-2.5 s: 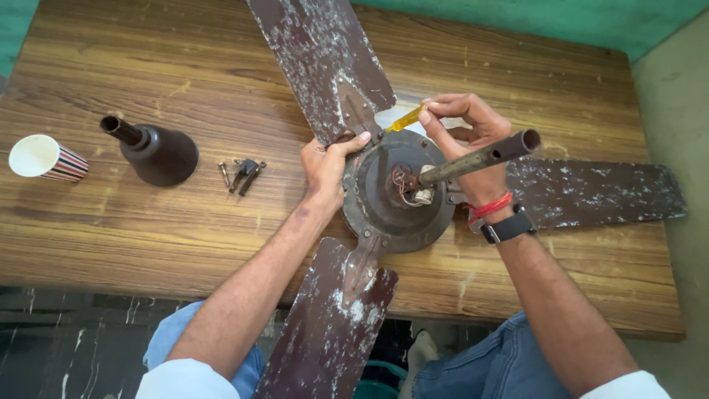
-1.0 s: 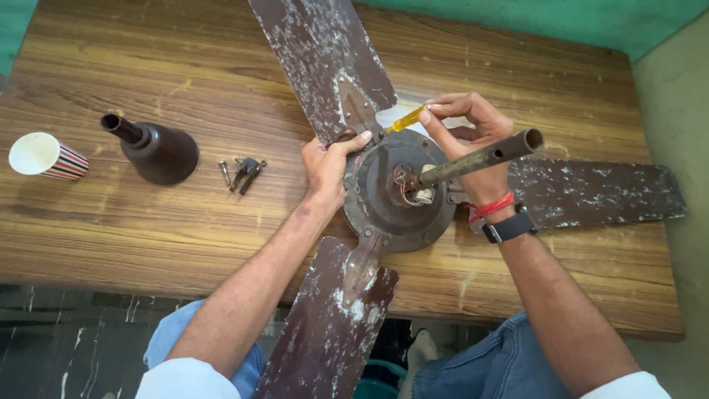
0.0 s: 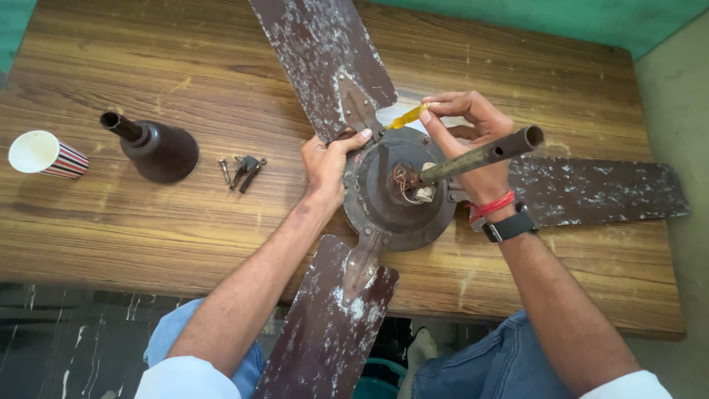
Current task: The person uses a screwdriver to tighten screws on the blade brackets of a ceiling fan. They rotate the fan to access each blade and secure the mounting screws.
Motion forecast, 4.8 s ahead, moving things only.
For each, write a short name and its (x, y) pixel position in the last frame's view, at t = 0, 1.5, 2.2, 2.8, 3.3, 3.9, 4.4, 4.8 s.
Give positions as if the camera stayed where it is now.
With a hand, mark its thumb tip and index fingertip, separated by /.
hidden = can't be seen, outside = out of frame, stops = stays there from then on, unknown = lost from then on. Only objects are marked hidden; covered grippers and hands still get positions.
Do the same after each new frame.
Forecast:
right hand: (425, 114)/(434, 112) (426, 115)/(435, 110) (426, 113)/(435, 111) (423, 115)/(434, 112) (426, 112)/(434, 110) (425, 114)/(433, 110) (424, 113)/(426, 97) (422, 118)/(425, 101)

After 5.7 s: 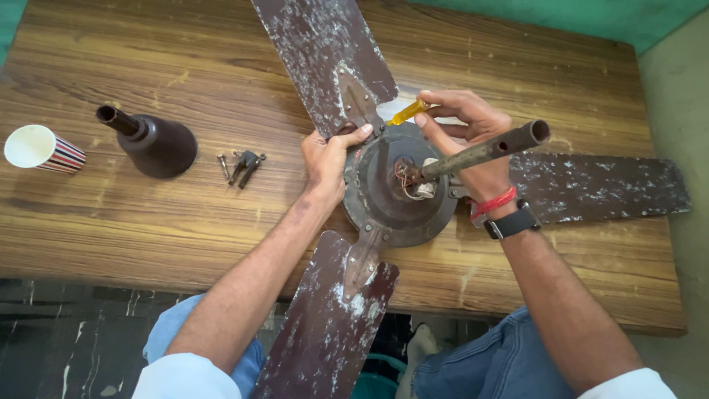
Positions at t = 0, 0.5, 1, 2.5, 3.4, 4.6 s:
yellow screwdriver: (407, 113) (407, 115) (407, 115) (405, 117) (491, 186) (455, 284)
brown three-blade ceiling fan: (400, 185) (398, 186) (400, 184) (398, 186) (385, 183) (429, 227)
left hand: (366, 131)/(356, 120) (365, 131)/(357, 120) (366, 132)/(357, 120) (365, 133)/(356, 120) (324, 126)/(326, 130) (489, 183)/(450, 104)
right hand: (422, 118)/(424, 95) (425, 114)/(433, 97) (424, 113)/(435, 99) (421, 120)/(429, 103) (534, 167)/(530, 152) (438, 241)/(430, 227)

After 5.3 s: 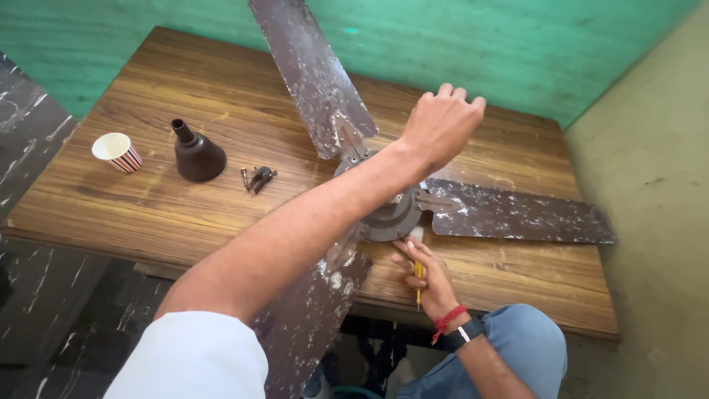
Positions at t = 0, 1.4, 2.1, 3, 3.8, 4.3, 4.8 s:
yellow screwdriver: (419, 276) (420, 280) (419, 277) (449, 290) (424, 280) (420, 279) (416, 282)
left hand: (457, 118)/(463, 109) (409, 98)/(400, 81) (443, 106)/(434, 88) unknown
right hand: (412, 247)/(404, 237) (412, 256)/(409, 230) (409, 254)/(411, 230) (446, 254)/(444, 244) (404, 259)/(411, 230) (400, 263)/(407, 231) (398, 267)/(407, 229)

